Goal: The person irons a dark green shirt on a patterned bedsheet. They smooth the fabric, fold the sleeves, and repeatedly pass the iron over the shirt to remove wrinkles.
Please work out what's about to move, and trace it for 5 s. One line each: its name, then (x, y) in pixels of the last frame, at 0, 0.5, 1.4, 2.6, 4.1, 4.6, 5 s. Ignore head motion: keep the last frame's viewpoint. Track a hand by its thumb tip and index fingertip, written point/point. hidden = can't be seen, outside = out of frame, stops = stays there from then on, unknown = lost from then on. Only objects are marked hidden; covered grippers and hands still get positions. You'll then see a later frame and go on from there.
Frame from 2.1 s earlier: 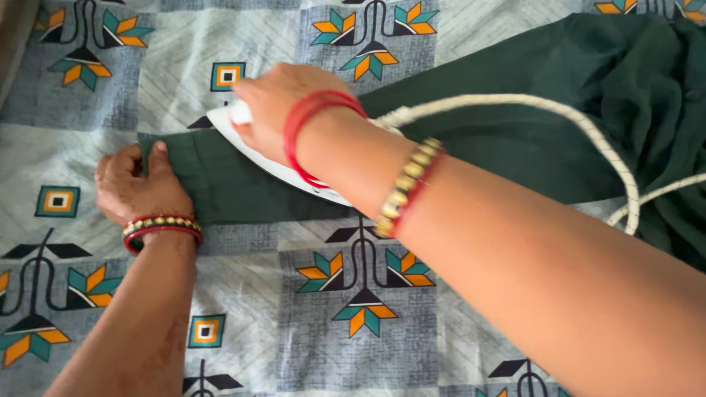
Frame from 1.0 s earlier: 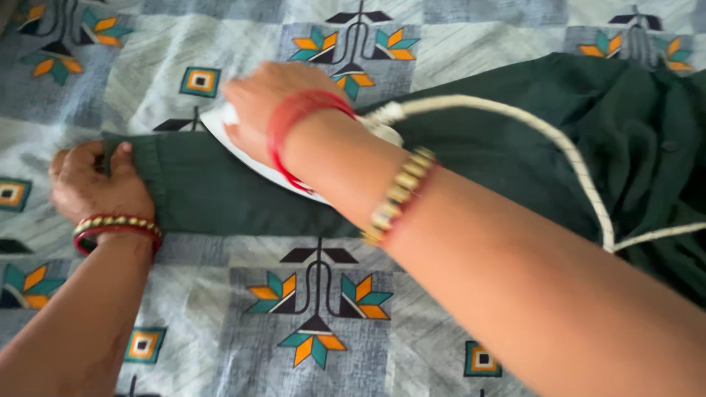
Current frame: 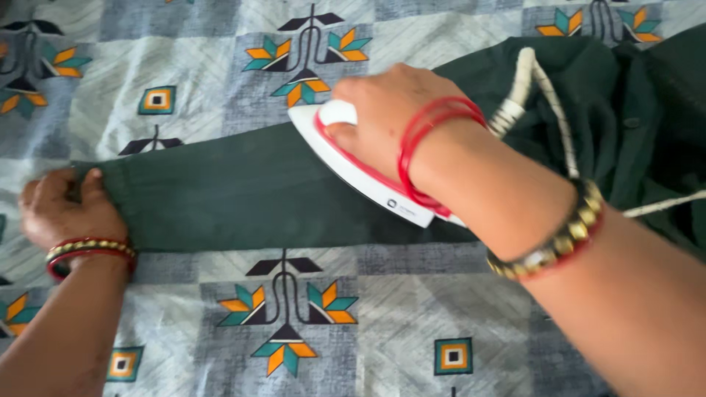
white and red electric iron: (377, 165) (366, 165) (410, 189) (367, 165) (221, 211) (233, 259) (239, 234)
left hand: (93, 196)/(80, 191) (111, 183)/(66, 166) (283, 193)/(246, 139) (255, 181)/(216, 133) (152, 183)/(142, 194) (150, 178)/(142, 187) (155, 184)/(147, 195)
right hand: (319, 129)/(335, 113) (323, 117)/(340, 108) (396, 139)/(414, 107) (341, 107)/(358, 86) (178, 169)/(203, 141) (189, 226)/(215, 193) (191, 195)/(214, 163)

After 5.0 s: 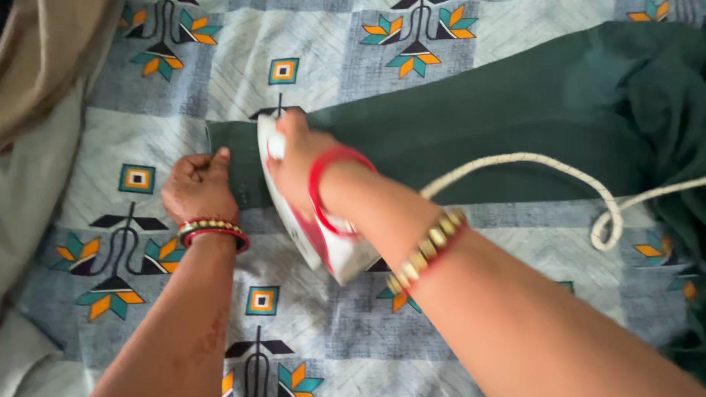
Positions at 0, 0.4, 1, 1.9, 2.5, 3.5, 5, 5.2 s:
white and red electric iron: (309, 201) (295, 171) (307, 172) (335, 140) (338, 143) (312, 158) (302, 205) (291, 208)
left hand: (224, 151)/(215, 161) (220, 161)/(211, 171) (222, 163)/(212, 173) (231, 195)/(210, 201) (219, 202)/(209, 200) (218, 206)/(207, 201) (227, 206)/(210, 199) (226, 204)/(210, 198)
right hand: (271, 161)/(288, 132) (254, 127)/(274, 92) (267, 147)/(276, 101) (283, 143)/(264, 118) (285, 143)/(265, 124) (245, 140)/(232, 120) (245, 157)/(254, 142) (243, 159)/(257, 150)

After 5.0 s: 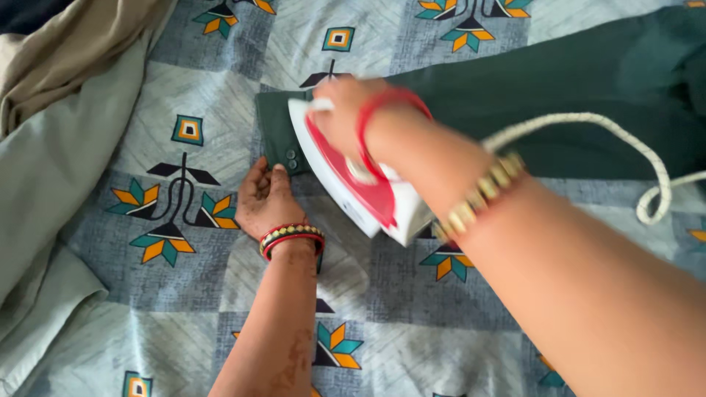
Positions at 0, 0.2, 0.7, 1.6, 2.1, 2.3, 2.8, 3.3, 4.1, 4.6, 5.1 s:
white and red electric iron: (353, 171) (344, 172) (358, 200) (374, 171) (419, 124) (385, 118) (390, 125) (392, 123) (360, 113) (361, 119) (457, 110)
left hand: (278, 169)/(264, 162) (277, 168)/(263, 161) (276, 170)/(271, 163) (288, 108)/(278, 101) (283, 104)/(289, 84) (311, 119)/(304, 83) (286, 143)/(266, 93) (285, 143)/(250, 86) (296, 148)/(296, 111) (291, 146)/(284, 105) (292, 148)/(293, 110)
right hand: (311, 115)/(318, 107) (310, 115)/(320, 112) (328, 147)/(337, 134) (327, 169)/(315, 140) (394, 67)/(398, 42) (360, 59)/(365, 42) (357, 100)/(341, 77) (353, 105)/(334, 86) (343, 63)/(348, 56) (345, 78)/(354, 55) (439, 46)/(447, 35)

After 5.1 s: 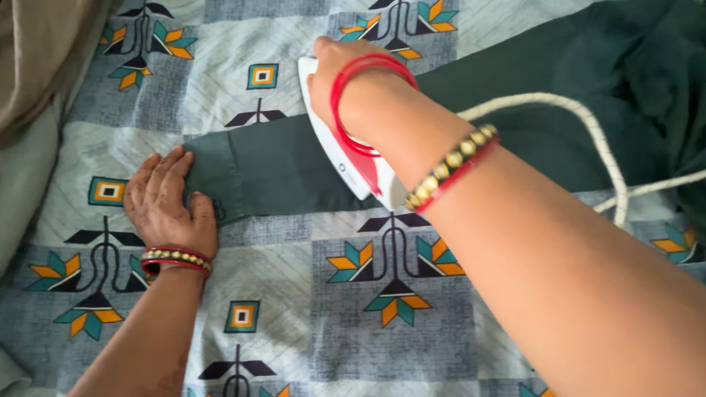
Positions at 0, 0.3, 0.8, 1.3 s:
white and red electric iron: (353, 138) (404, 178) (409, 171) (444, 145)
left hand: (197, 198)/(189, 159) (197, 184)/(187, 149) (309, 175)/(280, 136) (347, 188)/(324, 127)
right hand: (316, 79)/(328, 65) (374, 122)/(382, 112) (394, 132)/(390, 109) (432, 106)/(433, 55)

